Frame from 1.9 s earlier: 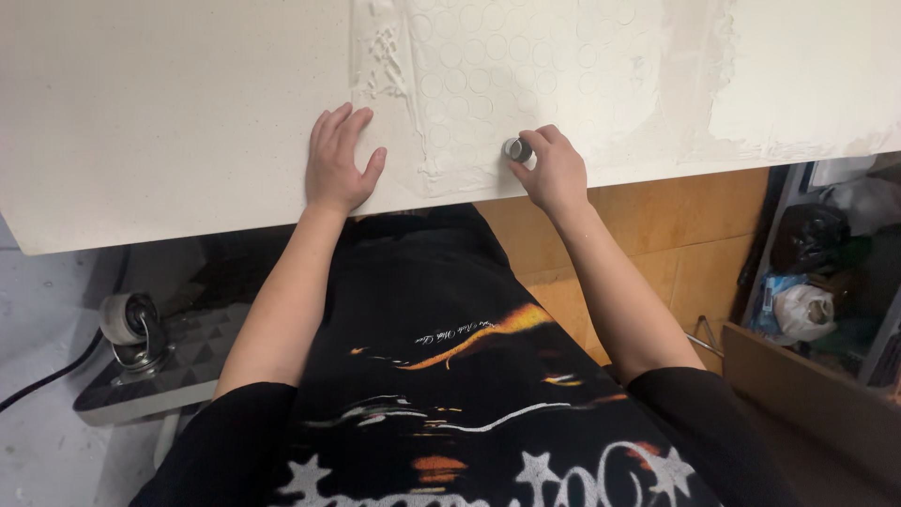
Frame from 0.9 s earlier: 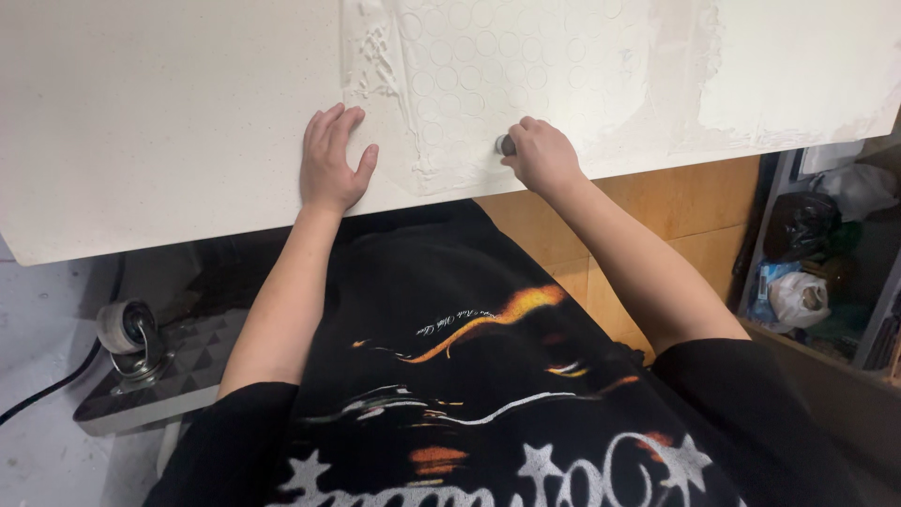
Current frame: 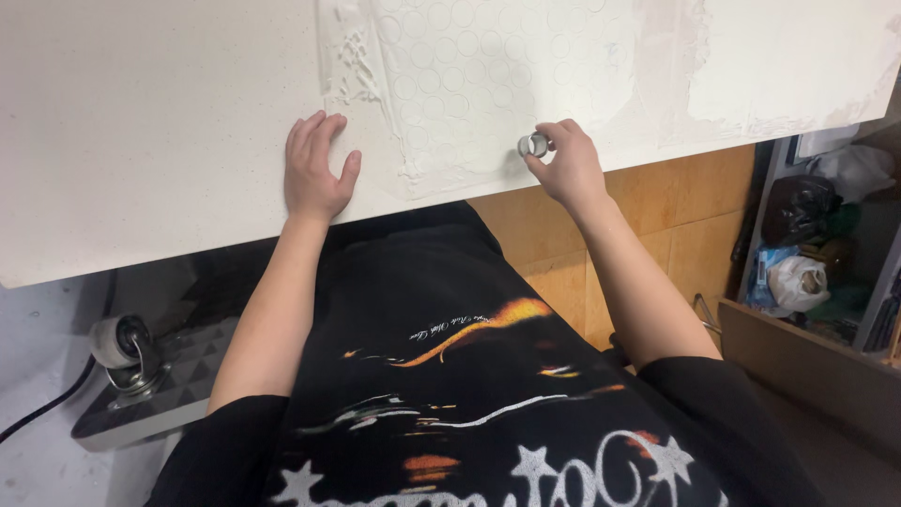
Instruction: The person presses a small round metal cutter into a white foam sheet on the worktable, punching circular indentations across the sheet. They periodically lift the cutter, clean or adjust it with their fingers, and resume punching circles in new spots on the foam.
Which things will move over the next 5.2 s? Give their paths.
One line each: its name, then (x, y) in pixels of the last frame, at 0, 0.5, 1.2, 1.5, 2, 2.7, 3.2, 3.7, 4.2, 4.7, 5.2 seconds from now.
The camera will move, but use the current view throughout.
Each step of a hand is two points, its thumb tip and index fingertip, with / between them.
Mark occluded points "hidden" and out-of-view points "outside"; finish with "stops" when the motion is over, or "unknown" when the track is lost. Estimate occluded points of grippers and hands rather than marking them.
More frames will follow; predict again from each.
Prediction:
small round metal cutter: (534, 145) (517, 146) (512, 145) (509, 144) (572, 143) (531, 150) (530, 149) (525, 145) (586, 152) (560, 166) (554, 145)
left hand: (357, 151)/(341, 122) (356, 155)/(340, 124) (357, 149)/(340, 119) (356, 148)/(336, 115) (350, 150)/(332, 117) (348, 150)/(330, 116) (349, 152)/(331, 119) (346, 147)/(330, 114) (340, 144)/(323, 110) (332, 143)/(311, 107) (505, 160)/(513, 121)
right hand: (529, 157)/(538, 130) (516, 160)/(521, 136) (510, 161)/(520, 144) (508, 161)/(519, 144) (560, 148)/(580, 144) (525, 165)/(535, 141) (524, 164)/(536, 141) (519, 163)/(542, 151) (578, 157)/(596, 152) (574, 169)/(560, 170) (555, 168)/(568, 124)

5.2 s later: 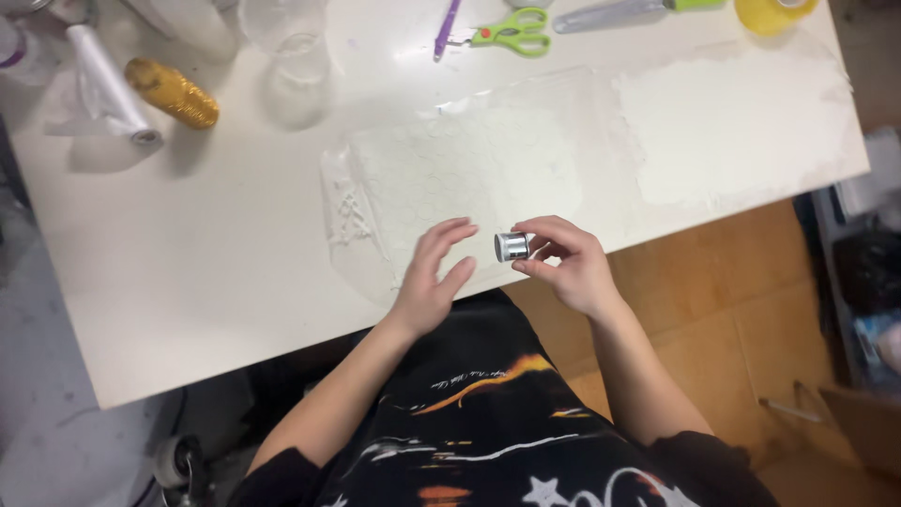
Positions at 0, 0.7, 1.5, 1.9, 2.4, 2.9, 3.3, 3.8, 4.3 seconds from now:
small round metal cutter: (511, 246) (595, 212) (574, 203) (570, 202) (574, 194) (570, 198) (583, 188) (582, 185) (576, 183)
left hand: (468, 264)/(471, 234) (576, 216)/(584, 202) (599, 221)/(587, 191) (591, 223)/(586, 195) (595, 226)/(588, 196) (589, 237)/(585, 207) (569, 227)/(560, 195) (521, 196)/(510, 173) (339, 134)/(320, 108)
right hand: (517, 265)/(518, 229) (606, 229)/(596, 195) (587, 193)/(569, 197) (583, 188)/(567, 199) (587, 173)/(574, 197) (583, 174)/(572, 206) (590, 166)/(583, 205) (594, 166)/(584, 200) (589, 166)/(577, 196)

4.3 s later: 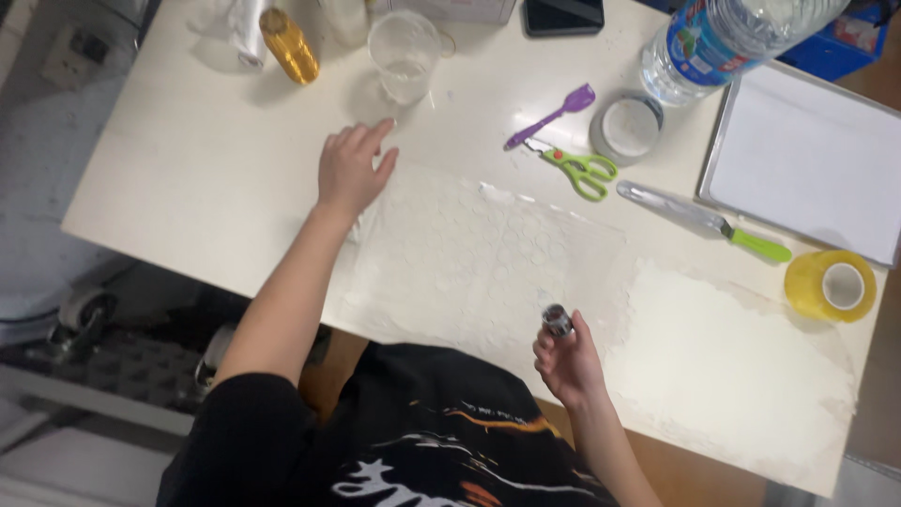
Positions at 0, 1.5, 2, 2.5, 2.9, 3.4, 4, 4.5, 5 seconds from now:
small round metal cutter: (558, 320) (535, 302) (548, 351) (576, 362) (571, 344) (565, 348) (567, 363) (592, 352) (557, 333)
left hand: (392, 153)/(391, 125) (424, 192)/(412, 163) (517, 386)/(540, 353) (542, 398)/(561, 369) (530, 322)/(558, 352) (520, 299)/(563, 352) (521, 305)/(552, 356) (515, 292)/(554, 328) (465, 263)/(474, 249)
right hand: (578, 313)/(551, 331) (558, 305)/(532, 304) (561, 358)/(549, 335) (583, 378)/(586, 347) (572, 358)/(579, 333) (567, 362)/(574, 344) (584, 382)/(572, 379) (596, 372)/(593, 371) (559, 348)/(564, 331)

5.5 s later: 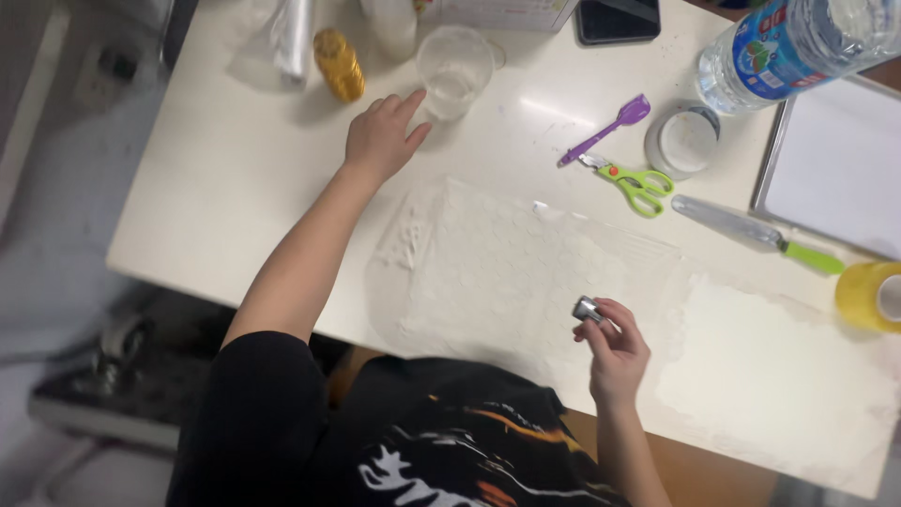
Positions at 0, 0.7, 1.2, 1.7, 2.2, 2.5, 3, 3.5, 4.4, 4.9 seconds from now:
small round metal cutter: (587, 310) (576, 323) (575, 324) (575, 326) (588, 369) (607, 387) (650, 400) (653, 396) (636, 390) (654, 404)
clear plastic cup: (453, 70) (444, 68) (443, 83) (417, 102) stops
left hand: (427, 128)/(421, 91) (432, 109)/(415, 105) (428, 125)/(412, 120) (429, 160)/(417, 127) (546, 395)/(564, 367) (576, 432)/(609, 409) (609, 453)/(636, 414) (624, 385)/(658, 408) (626, 412)/(623, 409) (642, 417)/(634, 414)
right hand: (589, 324)/(596, 307) (575, 340)/(589, 323) unknown

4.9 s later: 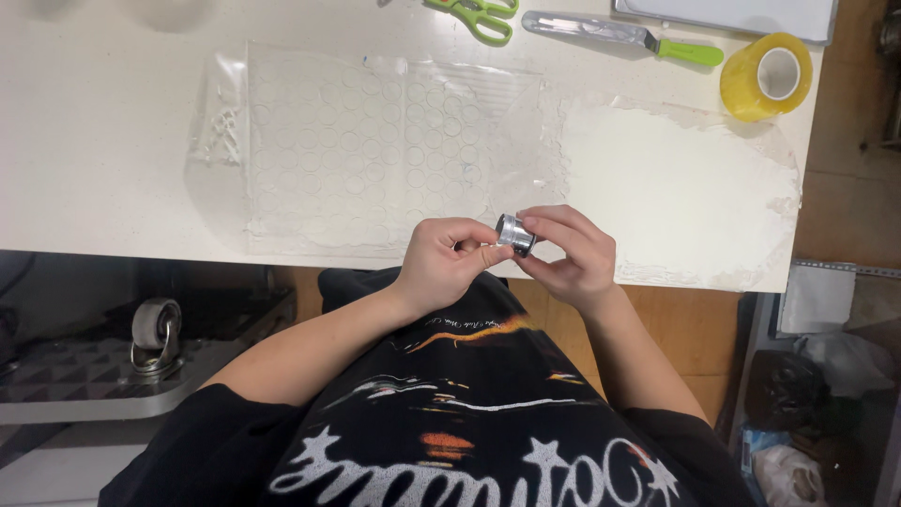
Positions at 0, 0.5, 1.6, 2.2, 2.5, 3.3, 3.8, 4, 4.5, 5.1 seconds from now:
small round metal cutter: (515, 234) (521, 240) (511, 230) (509, 227) (511, 227) (520, 205) (473, 240) (456, 224) (413, 235) (413, 244)
left hand: (506, 251)/(502, 252) (509, 263)/(497, 259) (500, 251)/(487, 247) (499, 247)/(489, 244) (501, 248)/(488, 245) (471, 204)/(473, 193) (322, 137)/(264, 83) (225, 52)/(209, 50) outside/(245, 7) outside/(257, 9)
right hand: (512, 249)/(528, 221) (519, 265)/(526, 222) (513, 258)/(517, 214) (513, 258)/(529, 191) (513, 250)/(517, 212) (535, 210)/(534, 201) (468, 255)/(483, 226) (448, 240)/(466, 210) (403, 252)/(424, 224) (405, 260)/(425, 232)

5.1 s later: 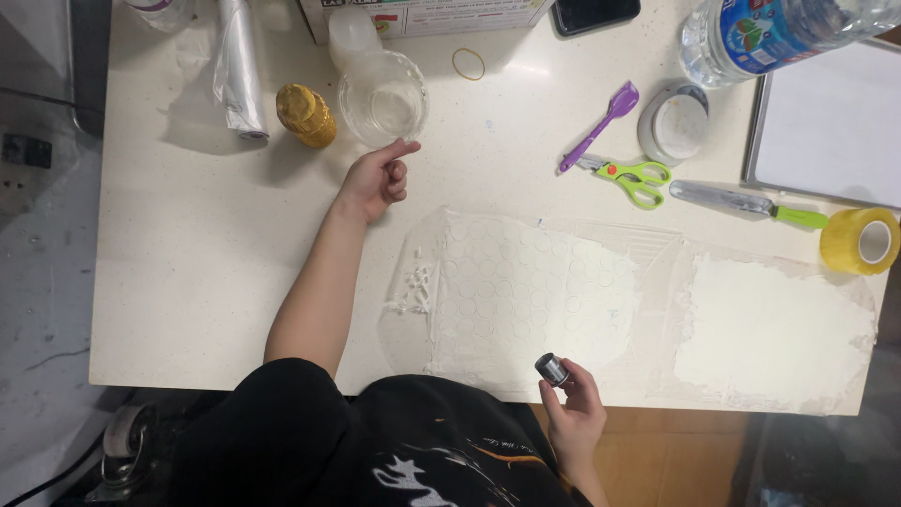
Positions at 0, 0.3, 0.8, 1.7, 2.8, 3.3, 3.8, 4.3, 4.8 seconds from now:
small round metal cutter: (552, 370) (555, 371) (553, 372) (532, 380) (566, 349) (611, 399) (691, 413) (636, 361) (587, 332)
clear plastic cup: (384, 101) (384, 99) (383, 98) (375, 93) (364, 111) stops
left hand: (403, 140)/(420, 148) (408, 144)/(427, 140) (406, 160)/(397, 124) (368, 137)/(370, 134) (466, 274)/(488, 279) (552, 357)/(546, 360) (624, 384)/(610, 401) (535, 363)/(531, 358) (364, 127)/(371, 152)
right hand: (543, 385)/(564, 360) (547, 385)/(566, 361) (545, 386)/(564, 363) (522, 392)/(543, 371) (581, 363)/(566, 342) (624, 415)/(610, 398) (707, 425)/(693, 412) (655, 370)/(638, 364) (602, 340)/(585, 332)

